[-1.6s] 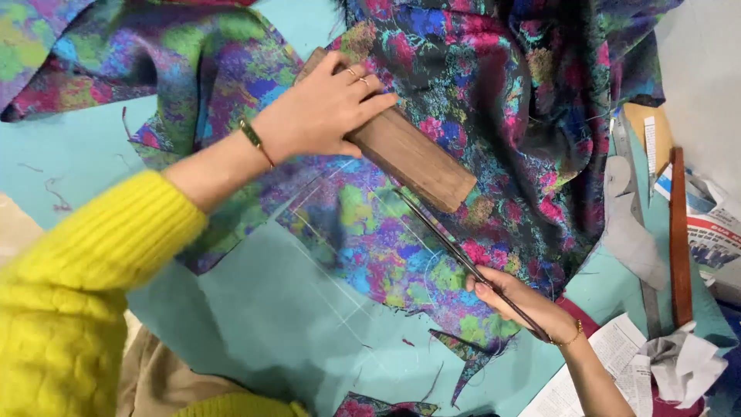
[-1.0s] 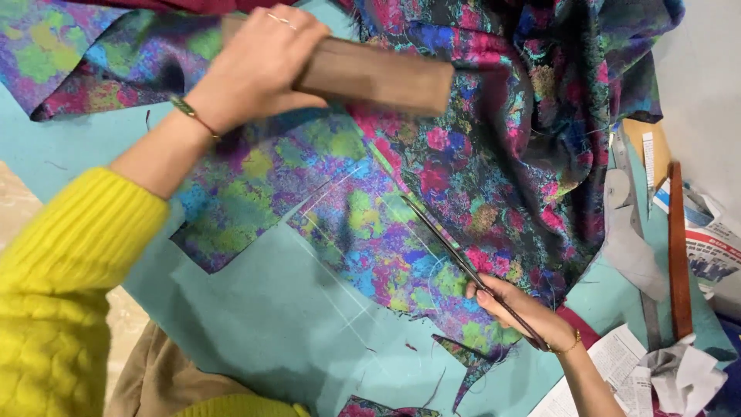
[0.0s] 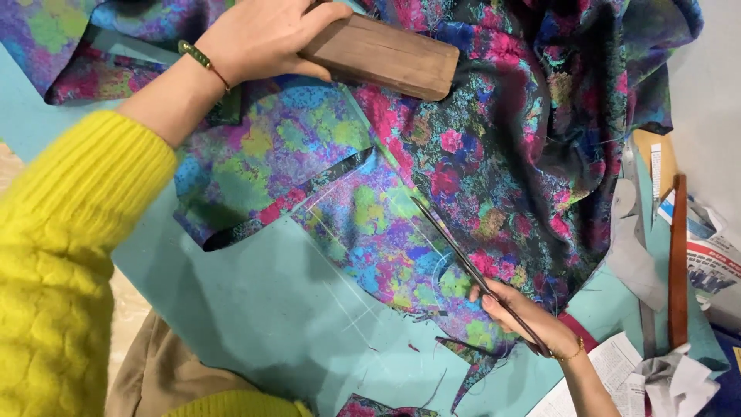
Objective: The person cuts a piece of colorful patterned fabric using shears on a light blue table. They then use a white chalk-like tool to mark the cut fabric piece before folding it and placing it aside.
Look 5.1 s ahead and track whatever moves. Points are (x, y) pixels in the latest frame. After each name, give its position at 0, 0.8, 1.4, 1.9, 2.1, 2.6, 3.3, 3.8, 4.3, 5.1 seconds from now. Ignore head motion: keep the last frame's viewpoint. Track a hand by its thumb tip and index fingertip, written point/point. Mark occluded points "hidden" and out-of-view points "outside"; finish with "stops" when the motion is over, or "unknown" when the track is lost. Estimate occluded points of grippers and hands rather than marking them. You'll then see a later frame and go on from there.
wooden block: (340, 51) (349, 42) (456, 99) (430, 84) (363, 61) (31, 57) stops
large tailor's shears: (482, 280) (503, 331) (535, 327) (533, 339) (535, 341) (551, 348) (552, 387) stops
large dark floral fabric: (521, 139) (521, 139) (545, 139) (549, 144) (512, 127) (512, 127) (512, 127) (512, 127) (508, 130) (518, 145)
chalk-marked colorful fabric piece: (380, 234) (380, 234) (390, 235) (398, 232) (396, 235) (396, 235) (396, 235) (396, 235) (381, 230) (392, 236)
long green and purple fabric offcut: (234, 130) (236, 130) (255, 71) (259, 56) (235, 93) (235, 93) (235, 93) (235, 93) (229, 55) (236, 61)
right hand: (480, 295)/(467, 306) (506, 344)/(482, 335) (515, 343)/(511, 334) (500, 357)/(513, 343) (499, 358)/(516, 346) (511, 359)/(538, 366) (494, 334)/(517, 324) (478, 242)/(489, 232) (479, 242)/(490, 230) (481, 245)/(490, 245)

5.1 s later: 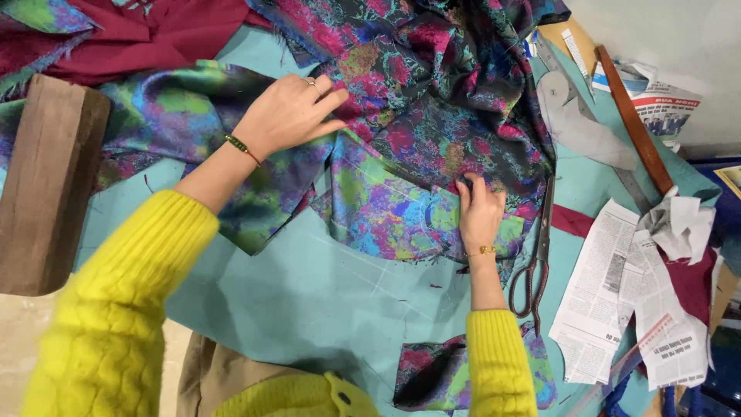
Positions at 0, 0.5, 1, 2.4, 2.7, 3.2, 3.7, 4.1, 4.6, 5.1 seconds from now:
large tailor's shears: (541, 249) (541, 249) (541, 249) (541, 249) (541, 249) (541, 249) (541, 249) (538, 264) (544, 279) (270, 308)
large dark floral fabric: (440, 87) (432, 86) (432, 86) (432, 86) (432, 86) (432, 86) (432, 86) (432, 86) (426, 80) (420, 90)
chalk-marked colorful fabric piece: (382, 206) (376, 205) (377, 204) (367, 218) (367, 221) (370, 221) (363, 217) (363, 217) (366, 222) (362, 230)
long green and purple fabric offcut: (197, 122) (216, 134) (204, 119) (204, 139) (195, 132) (195, 132) (195, 132) (172, 131) (146, 141) (162, 145)
left hand: (348, 128)/(338, 97) (300, 227)/(314, 204) (303, 201)/(300, 190) (329, 183)/(317, 180) (333, 191)/(313, 171) (339, 189)/(317, 176) (326, 137)/(318, 132) (319, 136)/(313, 135) (320, 151)/(320, 151) (309, 147)/(311, 155)
right hand: (459, 182)/(466, 179) (422, 225)/(439, 211) (417, 234)/(430, 233) (430, 246)/(431, 242) (428, 238)/(435, 234) (409, 149)/(417, 127) (483, 233)/(501, 219) (525, 299)/(546, 284) (528, 301)/(549, 296) (349, 302)/(317, 271)

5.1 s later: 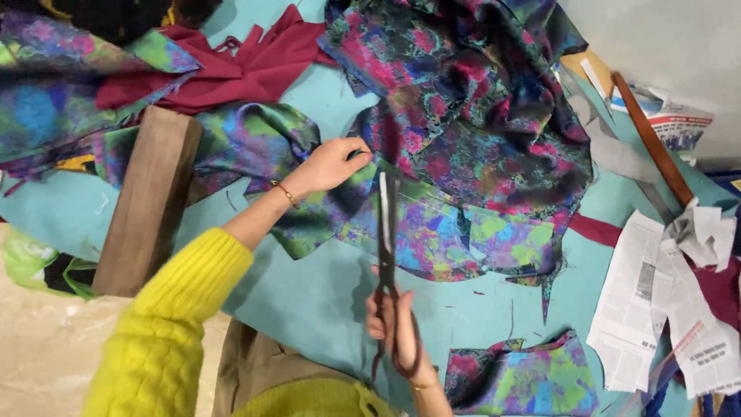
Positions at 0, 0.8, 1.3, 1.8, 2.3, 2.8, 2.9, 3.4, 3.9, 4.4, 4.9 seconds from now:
large tailor's shears: (388, 272) (385, 248) (561, 244) (579, 233) (574, 242) stops
large dark floral fabric: (469, 104) (472, 104) (472, 104) (471, 89) (459, 90) (465, 101) (466, 104) (466, 104) (465, 108) (450, 114) (451, 98)
chalk-marked colorful fabric piece: (411, 232) (414, 226) (407, 209) (407, 209) (407, 209) (407, 209) (407, 209) (407, 209) (417, 208) stops
long green and purple fabric offcut: (266, 151) (262, 150) (261, 131) stops
left hand: (371, 155)/(371, 163) (373, 160)/(371, 166) (358, 108)/(339, 87) (369, 93)/(363, 95) (374, 95)/(365, 96) (369, 154)/(344, 116) (349, 172)/(335, 129) (335, 160)/(345, 130) (403, 226)/(400, 202) (434, 229)/(433, 202) (436, 232)/(430, 202)
right hand: (413, 291)/(376, 267) (396, 256)/(362, 239) (535, 249)/(559, 250) (563, 226)/(587, 220) (575, 182)/(586, 187) (509, 222)/(527, 207) (498, 236)/(528, 218) (534, 227)/(533, 219) (524, 168)/(540, 148) (533, 220)/(536, 224) (533, 148)/(547, 131)

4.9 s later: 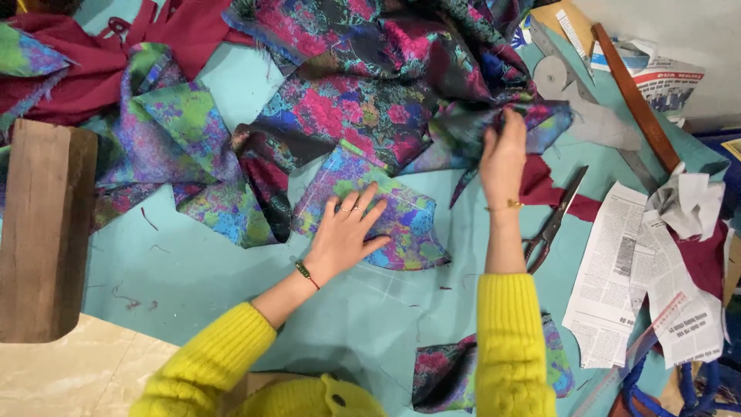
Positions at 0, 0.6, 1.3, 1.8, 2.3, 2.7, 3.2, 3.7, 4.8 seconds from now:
large dark floral fabric: (399, 81) (394, 96) stops
left hand: (391, 239)/(382, 205) (388, 242)/(386, 214) (385, 236)/(382, 210) (388, 237)/(385, 209) (388, 240)/(386, 208) (376, 259)/(376, 237) (384, 263)/(378, 239) (310, 218)/(305, 204) (343, 279)/(335, 247)
right hand: (496, 133)/(511, 114) (389, 244)/(394, 229) (387, 241)/(391, 227) (416, 184)/(408, 168) (399, 190)/(390, 178) (394, 191)/(387, 180) (374, 197)/(368, 185) (369, 195)/(364, 184) (371, 194)/(370, 179)

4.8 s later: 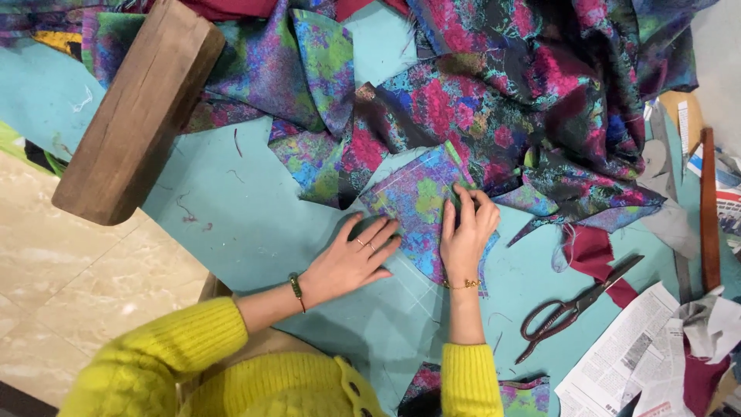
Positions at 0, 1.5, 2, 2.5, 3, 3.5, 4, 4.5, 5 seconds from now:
large tailor's shears: (579, 303) (579, 303) (579, 303) (579, 303) (579, 303) (579, 303) (575, 304) (609, 343) (542, 304)
left hand: (395, 271)/(399, 237) (404, 269)/(409, 234) (406, 268)/(411, 237) (407, 268)/(410, 240) (408, 269)/(415, 239) (406, 267)/(412, 238) (399, 275)/(412, 233) (400, 279)/(411, 234) (404, 279)/(415, 239)
right hand: (449, 201)/(455, 186) (448, 278)/(447, 265) (408, 284)/(408, 272) (420, 279)/(430, 266) (427, 283)/(436, 269) (538, 326)/(567, 322) (540, 329)/(564, 325) (574, 357)/(582, 330) (550, 330)/(534, 293)

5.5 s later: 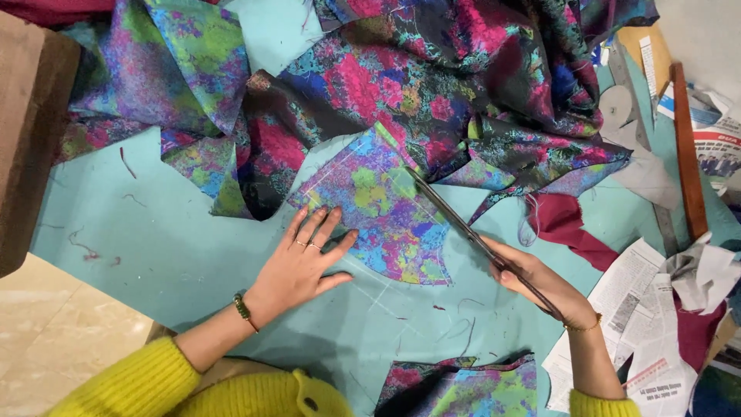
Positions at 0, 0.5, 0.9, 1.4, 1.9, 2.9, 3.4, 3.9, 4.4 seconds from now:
large tailor's shears: (486, 253) (473, 238) (473, 240) (470, 237) (460, 225) (449, 210) (446, 205) (480, 166) (479, 175)
large dark floral fabric: (446, 83) (446, 83) (446, 83) (446, 83) (446, 83) (446, 83) (446, 83) (457, 74) (459, 84)
left hand: (357, 275)/(357, 234) (357, 275)/(356, 233) (357, 275)/(357, 233) (356, 275)/(357, 232) (356, 273)/(358, 231) (357, 274)/(356, 231) (357, 275)/(357, 232) (356, 275)/(355, 234) (352, 228)/(352, 214)
right hand: (493, 268)/(474, 236) (480, 263)/(467, 231) (476, 256)/(461, 233) (474, 250)/(456, 248) (467, 241)/(451, 241) (451, 223)/(445, 234) (441, 216)/(450, 234) (468, 196)/(498, 168) (445, 219)/(453, 194)

